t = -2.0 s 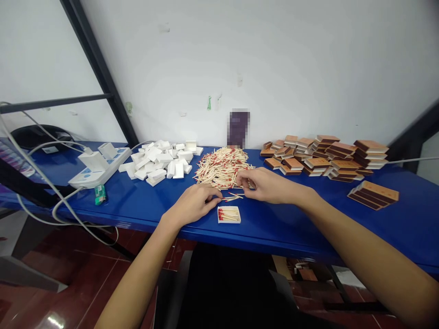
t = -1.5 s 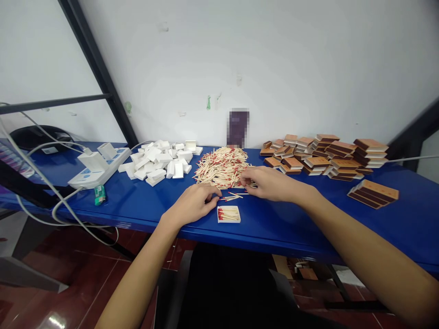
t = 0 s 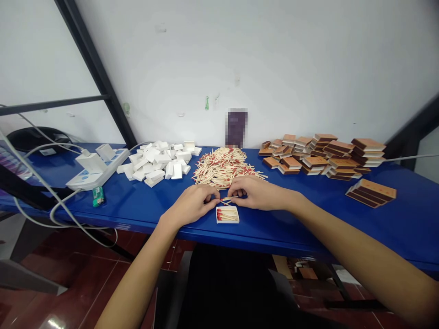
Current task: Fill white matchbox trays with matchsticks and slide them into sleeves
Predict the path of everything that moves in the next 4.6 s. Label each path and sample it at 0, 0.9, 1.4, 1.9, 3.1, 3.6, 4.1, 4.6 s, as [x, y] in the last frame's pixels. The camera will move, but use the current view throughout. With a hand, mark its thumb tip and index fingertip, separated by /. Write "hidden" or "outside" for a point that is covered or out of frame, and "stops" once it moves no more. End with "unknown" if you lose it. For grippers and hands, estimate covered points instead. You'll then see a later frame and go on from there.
left hand: [218, 200]/[218, 203] [217, 201]/[216, 202] [215, 196]/[222, 199] [211, 195]/[218, 195] [204, 190]/[205, 191] [217, 189]/[218, 191] [215, 195]/[220, 198] [202, 187]/[206, 186]
right hand: [232, 202]/[230, 202] [228, 198]/[226, 204] [235, 187]/[233, 191] [255, 193]/[258, 197] [233, 189]/[231, 192] [218, 187]/[218, 189] [233, 192]/[232, 197] [233, 196]/[231, 198]

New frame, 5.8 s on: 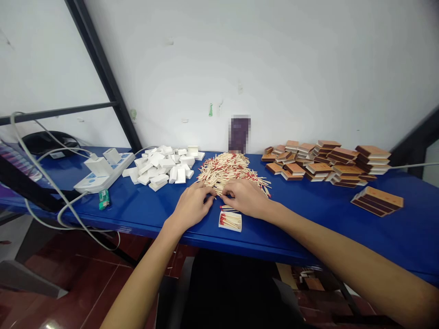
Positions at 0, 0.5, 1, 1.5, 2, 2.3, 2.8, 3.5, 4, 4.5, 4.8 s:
small bunch of red-tipped matchsticks: [228, 207] [228, 207] [228, 207] [229, 206] [228, 205] [228, 205] [228, 205] [230, 205] [235, 204] stops
left hand: [212, 196]/[215, 197] [212, 194]/[213, 199] [211, 194]/[213, 197] [220, 196]/[223, 195] [221, 198]/[225, 195] [217, 195]/[220, 196] [216, 192]/[222, 192] [227, 233]/[219, 217] [234, 240]/[237, 210] [235, 239]/[236, 213] [231, 211]/[223, 215]
right hand: [224, 196]/[226, 199] [242, 196]/[245, 201] [242, 201]/[242, 204] [234, 202]/[234, 206] [230, 200]/[231, 203] [240, 202]/[239, 205] [232, 208]/[231, 204] [231, 210]/[231, 208] [239, 209]/[239, 204] [239, 206]/[233, 206] [243, 204]/[236, 204]

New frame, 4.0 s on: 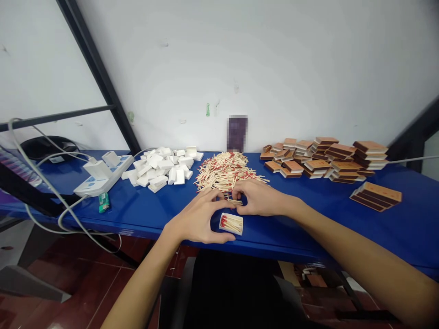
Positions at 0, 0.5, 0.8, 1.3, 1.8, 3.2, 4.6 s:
white matchbox tray with matches: [231, 224] [231, 224] [231, 224] [231, 224] [231, 224] [230, 214] [229, 213]
small bunch of red-tipped matchsticks: [234, 203] [232, 202] [235, 200] [236, 201] [236, 201] [231, 210] [229, 211]
left hand: [234, 240]/[236, 209] [235, 238]/[235, 212] [230, 211]/[223, 215] [220, 203]/[220, 206] [230, 217]/[229, 220] [231, 221]/[224, 208] [230, 223]/[238, 217]
right hand: [239, 208]/[238, 203] [238, 205]/[232, 205] [243, 203]/[235, 203] [241, 204]/[234, 202] [242, 203]/[237, 205] [236, 215]/[233, 216] [252, 210]/[250, 209]

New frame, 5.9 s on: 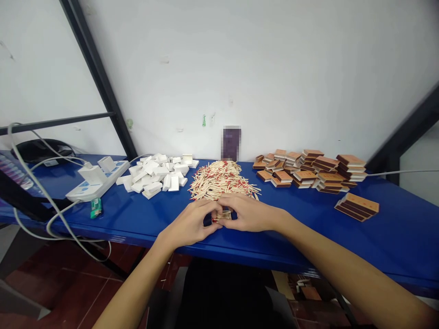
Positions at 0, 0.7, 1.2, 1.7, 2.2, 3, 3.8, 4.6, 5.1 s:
left hand: [221, 224]/[219, 221] [222, 225]/[217, 218] [222, 225]/[220, 219] [220, 225]/[222, 216] [199, 198]/[202, 200] [206, 208]/[210, 210] [199, 203]/[205, 201] [200, 204]/[208, 202] [192, 200]/[196, 199]
right hand: [222, 220]/[222, 218] [228, 209]/[229, 213] [230, 211]/[235, 215] [224, 216]/[226, 214] [226, 226]/[227, 218] [227, 207]/[223, 212] [230, 210]/[226, 213] [219, 209]/[217, 211] [211, 211]/[212, 210]

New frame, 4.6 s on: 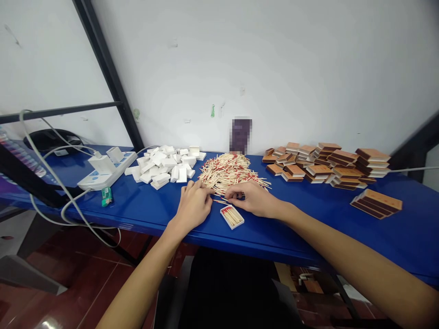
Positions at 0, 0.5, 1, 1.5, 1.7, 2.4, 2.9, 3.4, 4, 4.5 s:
left hand: [208, 195]/[216, 194] [200, 192]/[204, 190] [204, 194]/[209, 192] [202, 194]/[208, 194] [202, 196]/[209, 198] [208, 197]/[210, 199] [209, 195]/[213, 195] [212, 197]/[216, 198] [214, 197]/[221, 195] [214, 197]/[220, 195]

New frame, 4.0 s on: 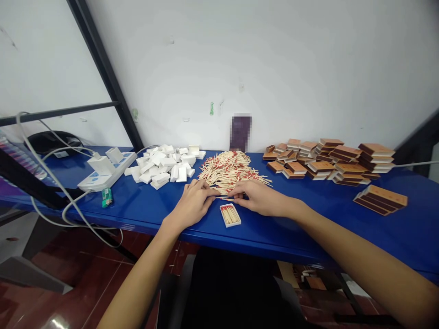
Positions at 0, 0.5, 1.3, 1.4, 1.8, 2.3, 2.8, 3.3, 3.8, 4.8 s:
small bunch of red-tipped matchsticks: [225, 198] [225, 198] [226, 199] [226, 199] [226, 199] [226, 200] [232, 199] [236, 198] [238, 204] [233, 211]
left hand: [214, 196]/[222, 194] [214, 196]/[220, 194] [215, 197]/[221, 196] [215, 197]/[220, 198] [216, 198]/[222, 200] [218, 200]/[227, 202] [222, 220]/[235, 210] [228, 221]/[228, 209] [231, 222]/[235, 204] outside
right hand: [235, 200]/[228, 203] [236, 199]/[228, 203] [235, 201]/[230, 203] [235, 201]/[232, 202] [235, 201]/[236, 205] [229, 200]/[226, 204] [234, 200]/[234, 203] [243, 198]/[242, 201] [243, 209]/[242, 213] [237, 210]/[239, 215]

